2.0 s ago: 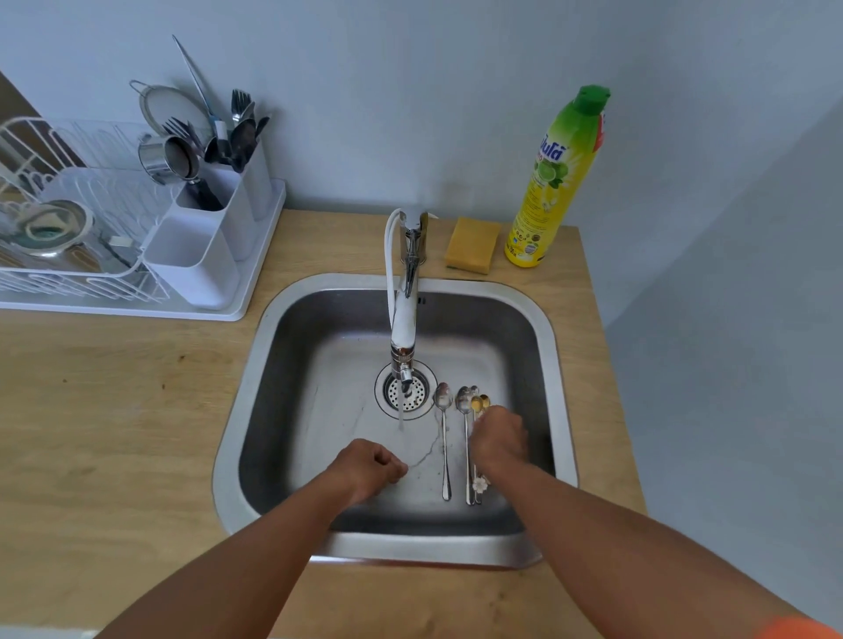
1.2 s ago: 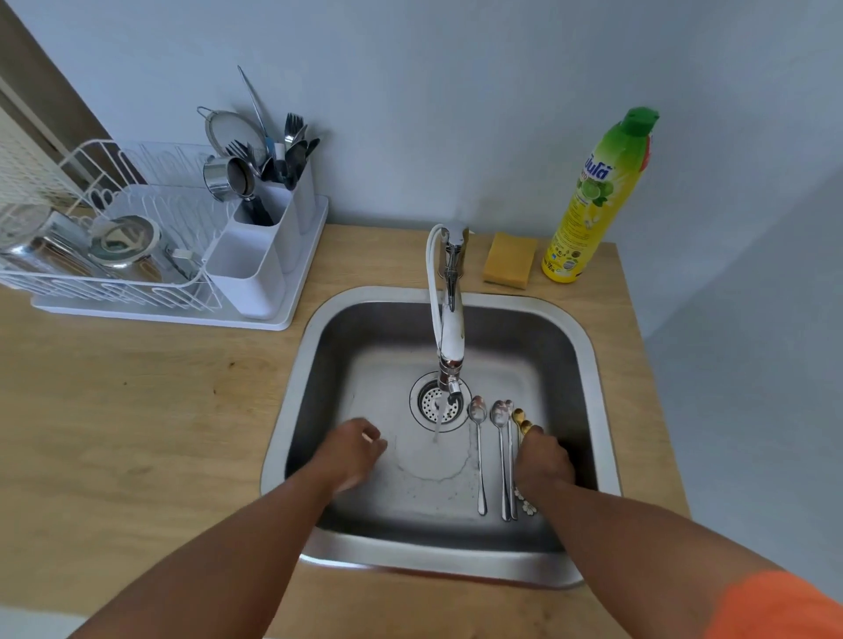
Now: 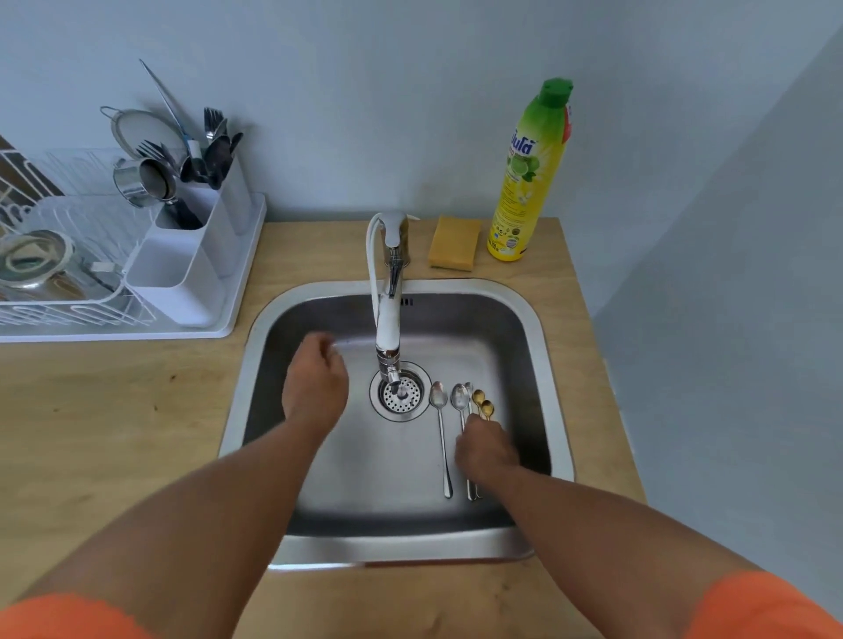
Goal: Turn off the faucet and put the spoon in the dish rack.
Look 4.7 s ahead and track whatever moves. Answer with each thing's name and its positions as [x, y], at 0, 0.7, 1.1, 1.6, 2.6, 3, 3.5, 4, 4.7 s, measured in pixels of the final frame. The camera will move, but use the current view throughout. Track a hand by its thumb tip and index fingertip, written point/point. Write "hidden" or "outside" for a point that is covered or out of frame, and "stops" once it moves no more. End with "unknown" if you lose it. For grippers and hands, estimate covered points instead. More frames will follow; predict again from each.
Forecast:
long silver spoon: [443, 436] [443, 436] [443, 439] [418, 445] [87, 202] [118, 235] [136, 271] [159, 280] [159, 280]
long silver spoon: [462, 426] [462, 426] [462, 426] [465, 436] [367, 457] [271, 373] [179, 184] [169, 218] [186, 228]
left hand: [333, 349]/[335, 341] [446, 424]/[429, 434] [447, 439]/[433, 438] [413, 447]/[410, 465] [99, 209]/[97, 216] [124, 244]/[119, 247] [147, 280]/[142, 284] [211, 403]/[201, 409] [248, 368]/[246, 369]
right hand: [461, 432]/[467, 433] [465, 433]/[472, 431] [472, 428]/[478, 430] [466, 429]/[472, 431] [367, 455]/[373, 453] [267, 372]/[278, 374] [176, 198]/[186, 209] [146, 209]/[157, 219] [275, 376]/[272, 375]

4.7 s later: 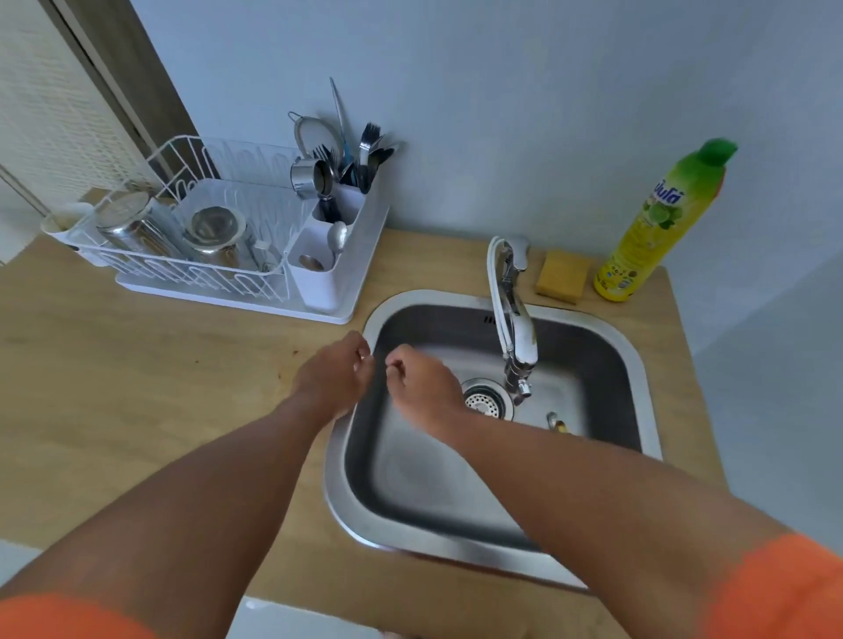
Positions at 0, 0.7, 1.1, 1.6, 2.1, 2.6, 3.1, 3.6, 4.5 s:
thin silver spoon with small bowl: [551, 422] [551, 422] [551, 422] [559, 463] [540, 475] [431, 359] [244, 260] [294, 227] [316, 226]
gold spoon with flower handle: [561, 428] [561, 428] [561, 428] [561, 428] [561, 428] [533, 469] [442, 428] [388, 262] [347, 260]
left hand: [368, 356]/[365, 357] [478, 416]/[472, 417] [545, 456]/[534, 460] [556, 454]/[536, 459] [535, 458]/[523, 466] [420, 346]/[410, 357] [228, 243]/[219, 255] [297, 232]/[289, 236] [308, 365]/[304, 359]
right hand: [394, 368]/[389, 367] [561, 461]/[561, 462] [569, 472]/[571, 466] [570, 463]/[567, 465] [559, 465]/[560, 465] [535, 474]/[534, 476] [444, 432]/[450, 434] [393, 271]/[394, 279] [352, 259]/[341, 265]

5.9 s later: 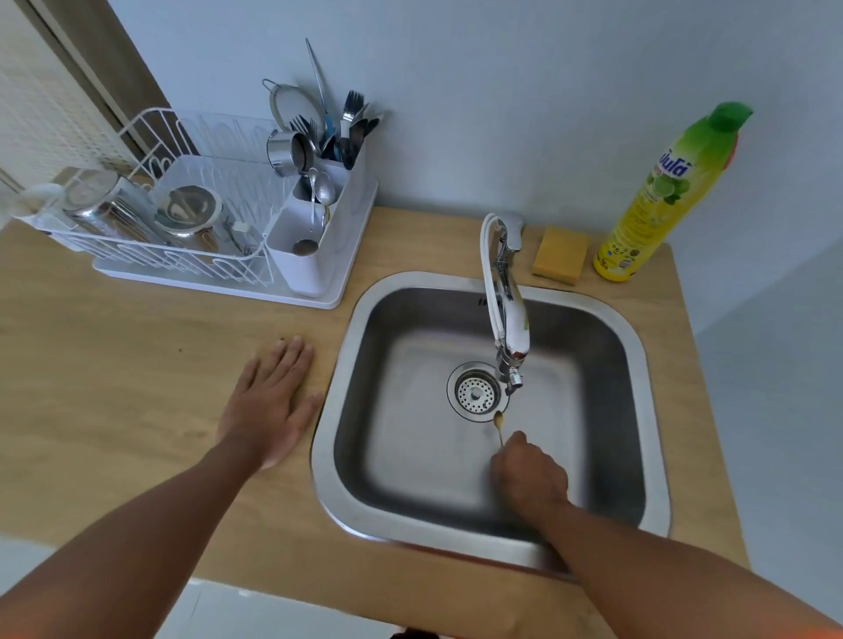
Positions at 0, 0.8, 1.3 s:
gold spoon with flower handle: [503, 451] [308, 197] [312, 220]
right hand: [509, 453]/[513, 457] [308, 153]/[315, 165] [322, 211]/[312, 220]

